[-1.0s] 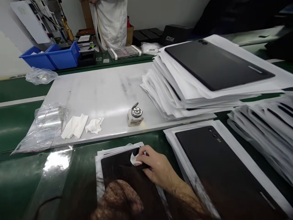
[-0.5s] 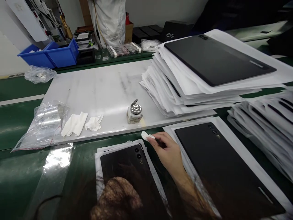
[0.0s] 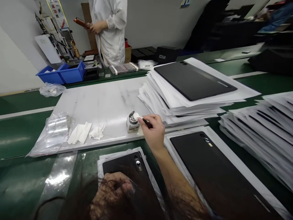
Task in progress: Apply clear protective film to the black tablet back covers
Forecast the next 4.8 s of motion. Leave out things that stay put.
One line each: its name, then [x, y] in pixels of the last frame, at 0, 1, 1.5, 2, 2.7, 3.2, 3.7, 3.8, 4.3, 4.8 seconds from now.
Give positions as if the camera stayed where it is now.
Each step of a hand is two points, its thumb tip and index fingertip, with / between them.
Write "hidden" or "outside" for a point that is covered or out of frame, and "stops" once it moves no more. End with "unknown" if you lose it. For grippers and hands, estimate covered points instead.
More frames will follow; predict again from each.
black tweezers: [147, 123] [166, 180] [164, 180] [159, 161] [156, 158] [157, 159] [170, 182] [167, 180] [173, 183] [161, 166]
clear protective film sheet: [136, 188] [135, 204] [135, 203] [137, 199] stops
right hand: [138, 117]/[138, 119] [148, 179]/[152, 184] [143, 180]/[150, 187] [145, 156]/[152, 161] [141, 154]/[148, 159] [141, 153]/[148, 158] [154, 188]/[160, 190] [149, 185]/[154, 186] [154, 179]/[160, 182] [145, 160]/[151, 166]

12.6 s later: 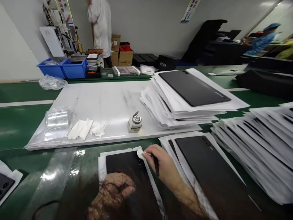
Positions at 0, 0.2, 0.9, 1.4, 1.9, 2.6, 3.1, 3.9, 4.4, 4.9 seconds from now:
small white wipe: [141, 153] [136, 152] [132, 159] [137, 116] stops
black tweezers: [156, 164] [146, 163] [146, 174] [145, 124] [169, 175] [179, 193] [180, 195] [158, 161] [157, 161] [163, 179]
clear protective film sheet: hidden hidden hidden [135, 198] [135, 196] [136, 199] [137, 199] [137, 189] [137, 191] [136, 195]
left hand: [130, 185]/[134, 187] [131, 187]/[135, 188] [131, 188]/[134, 188] [129, 182]/[131, 187] [126, 178]/[127, 181] [127, 181]/[130, 183] [127, 181]/[130, 184] [126, 178]/[134, 182] [125, 182]/[131, 182] [127, 183]/[130, 185]
right hand: [142, 148]/[140, 153] [137, 151]/[134, 154] [136, 157]/[135, 164] [138, 116]/[137, 118] [178, 168]/[157, 170] [157, 190]/[159, 194] [157, 192]/[161, 199] [145, 153]/[150, 161] [144, 153]/[150, 160] [147, 175]/[146, 168]

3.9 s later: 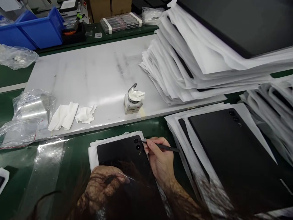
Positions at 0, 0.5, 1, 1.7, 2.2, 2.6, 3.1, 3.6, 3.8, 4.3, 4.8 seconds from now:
black tweezers: [163, 147] [162, 147] [168, 169] [175, 191] [167, 183] [165, 155] [165, 153] [164, 154] [164, 153] [157, 154] [151, 155]
left hand: [120, 174]/[130, 180] [120, 176]/[126, 179] [122, 176]/[126, 179] [125, 178]/[127, 178] stops
right hand: [145, 138]/[153, 144] [145, 138]/[152, 144] [148, 164]/[146, 155] [145, 180]/[149, 182] [136, 175]/[140, 179] [149, 148]/[155, 152] [145, 145]/[151, 150] stops

